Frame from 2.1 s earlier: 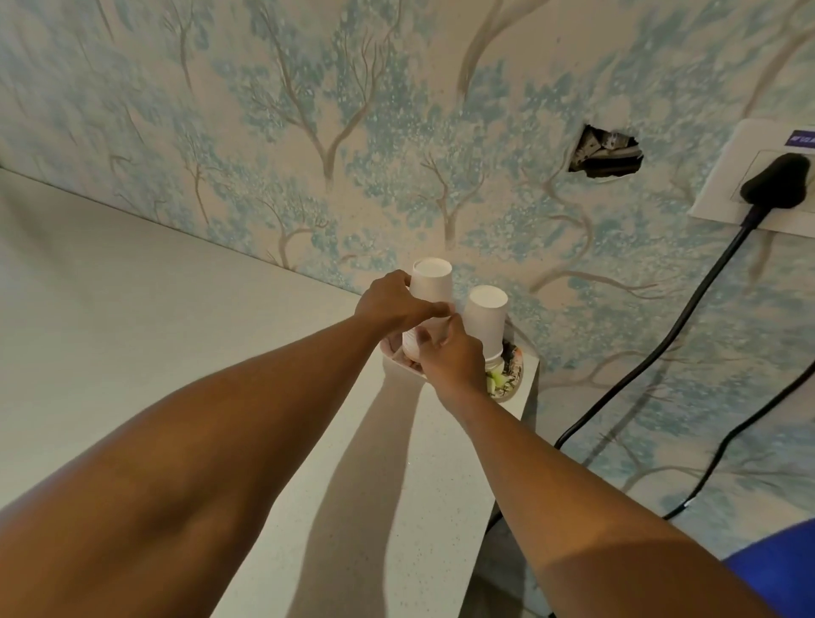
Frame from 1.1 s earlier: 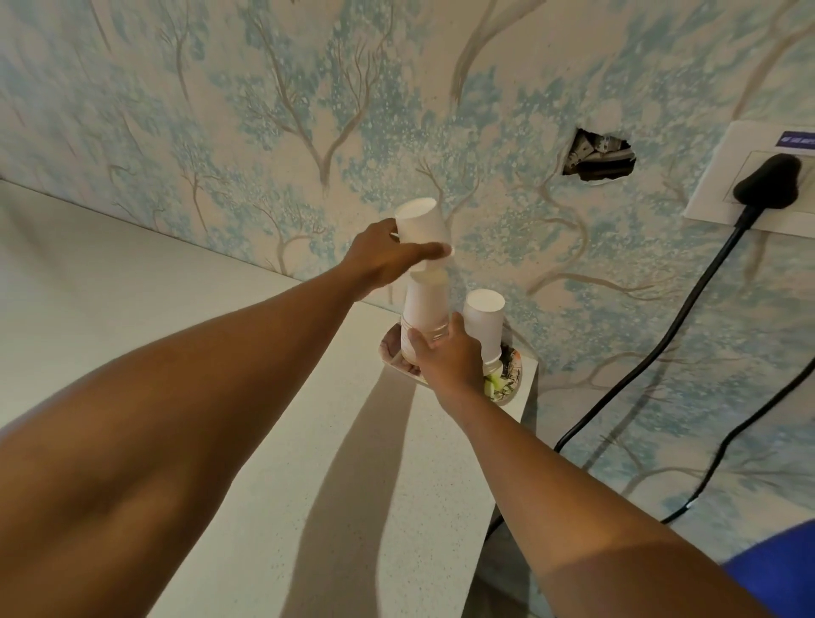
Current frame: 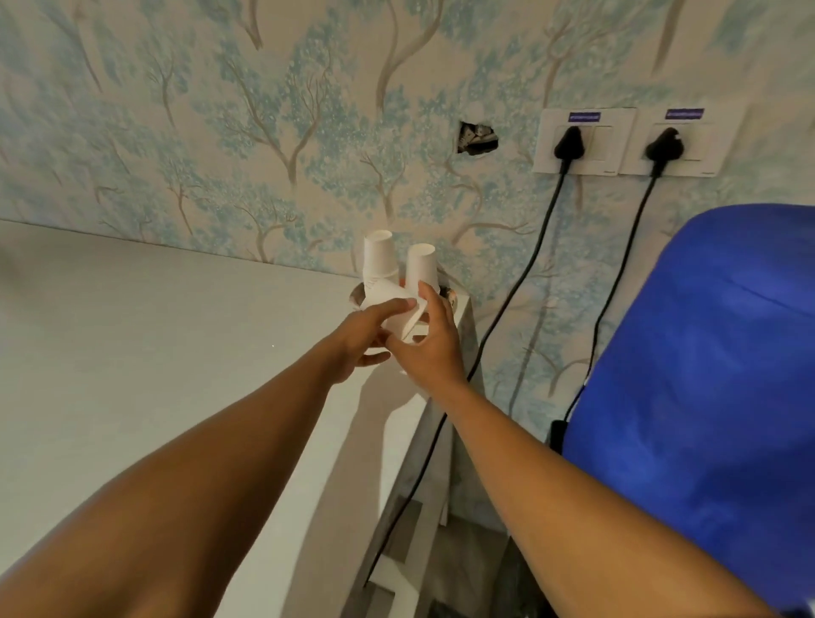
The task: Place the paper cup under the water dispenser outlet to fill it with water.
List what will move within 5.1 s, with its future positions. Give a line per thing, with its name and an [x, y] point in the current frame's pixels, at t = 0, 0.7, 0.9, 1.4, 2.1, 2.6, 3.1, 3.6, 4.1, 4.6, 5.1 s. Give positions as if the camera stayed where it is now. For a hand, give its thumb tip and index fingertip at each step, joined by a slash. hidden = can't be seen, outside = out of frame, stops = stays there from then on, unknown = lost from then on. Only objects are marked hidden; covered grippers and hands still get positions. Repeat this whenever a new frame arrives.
white paper cup: [395, 310] [495, 467] [529, 517] outside outside outside outside outside stops
left hand: [411, 303]/[400, 306] [488, 439]/[504, 455] [521, 492]/[543, 502] [555, 578]/[560, 566] outside outside outside outside outside outside outside
right hand: [384, 334]/[421, 284] [465, 486]/[520, 436] [494, 540]/[550, 492] outside outside outside outside outside outside outside outside

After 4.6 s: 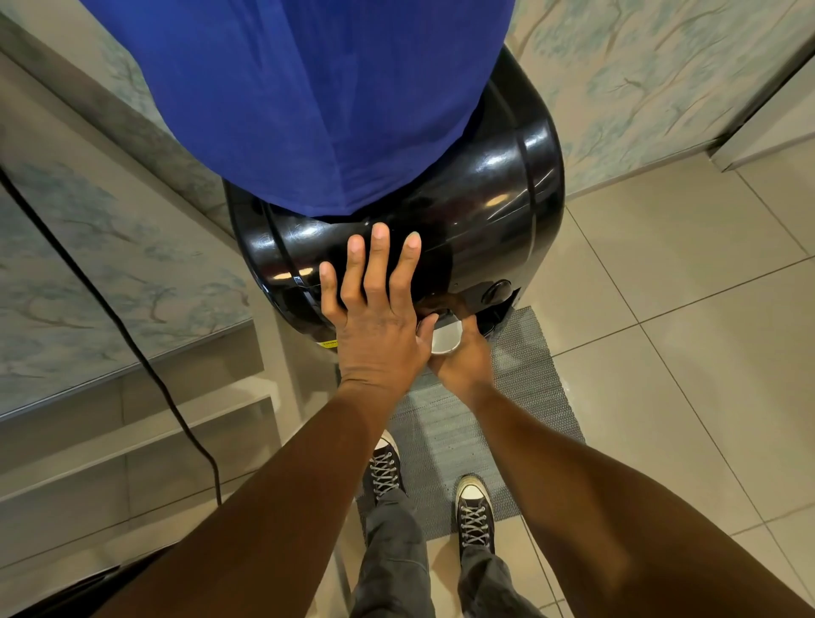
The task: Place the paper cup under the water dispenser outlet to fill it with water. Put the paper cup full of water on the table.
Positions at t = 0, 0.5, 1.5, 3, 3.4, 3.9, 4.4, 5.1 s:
white paper cup: [444, 335] [441, 336] [444, 337] [444, 335] [446, 338] [451, 357] [448, 379] [383, 372]
left hand: [431, 309]/[399, 232] [432, 311]/[399, 233] [433, 312]/[400, 233] [432, 311]/[400, 232] [439, 315]/[399, 233] [445, 314]/[398, 231] [437, 327]/[402, 236] [404, 427]/[314, 303]
right hand: [411, 348]/[442, 316] [408, 347]/[432, 303] [412, 352]/[443, 318] [414, 350]/[444, 321] [417, 355]/[448, 331] [431, 378]/[456, 338] [429, 409]/[453, 354] [366, 416]/[384, 334]

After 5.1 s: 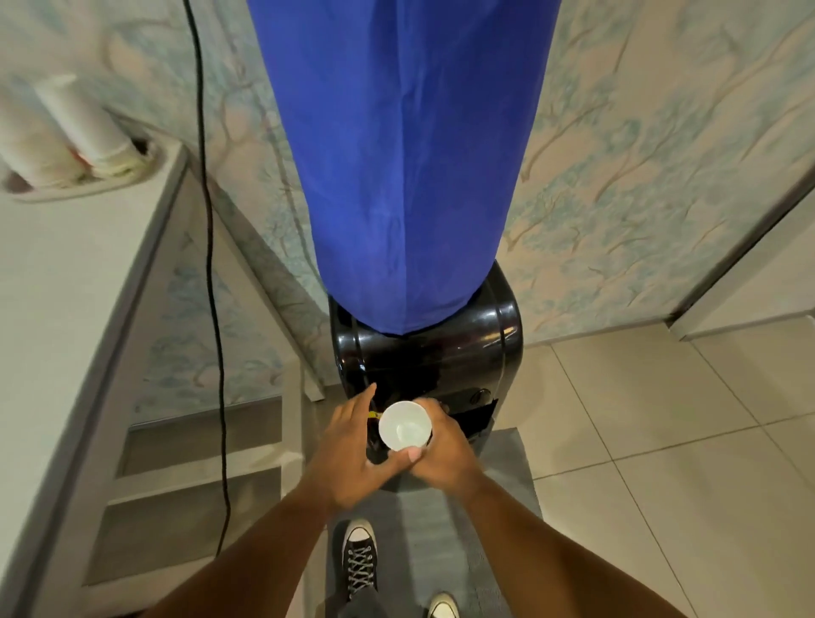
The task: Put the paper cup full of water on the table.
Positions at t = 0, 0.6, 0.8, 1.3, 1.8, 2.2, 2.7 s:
white paper cup: [405, 427] [329, 379] [292, 364] [92, 300] outside outside outside
left hand: [417, 452]/[374, 379] [356, 398]/[333, 357] [320, 380]/[292, 339] [123, 309]/[89, 268] outside outside outside
right hand: [388, 456]/[406, 407] [315, 415]/[330, 350] [279, 401]/[297, 332] [71, 350]/[103, 279] outside outside outside

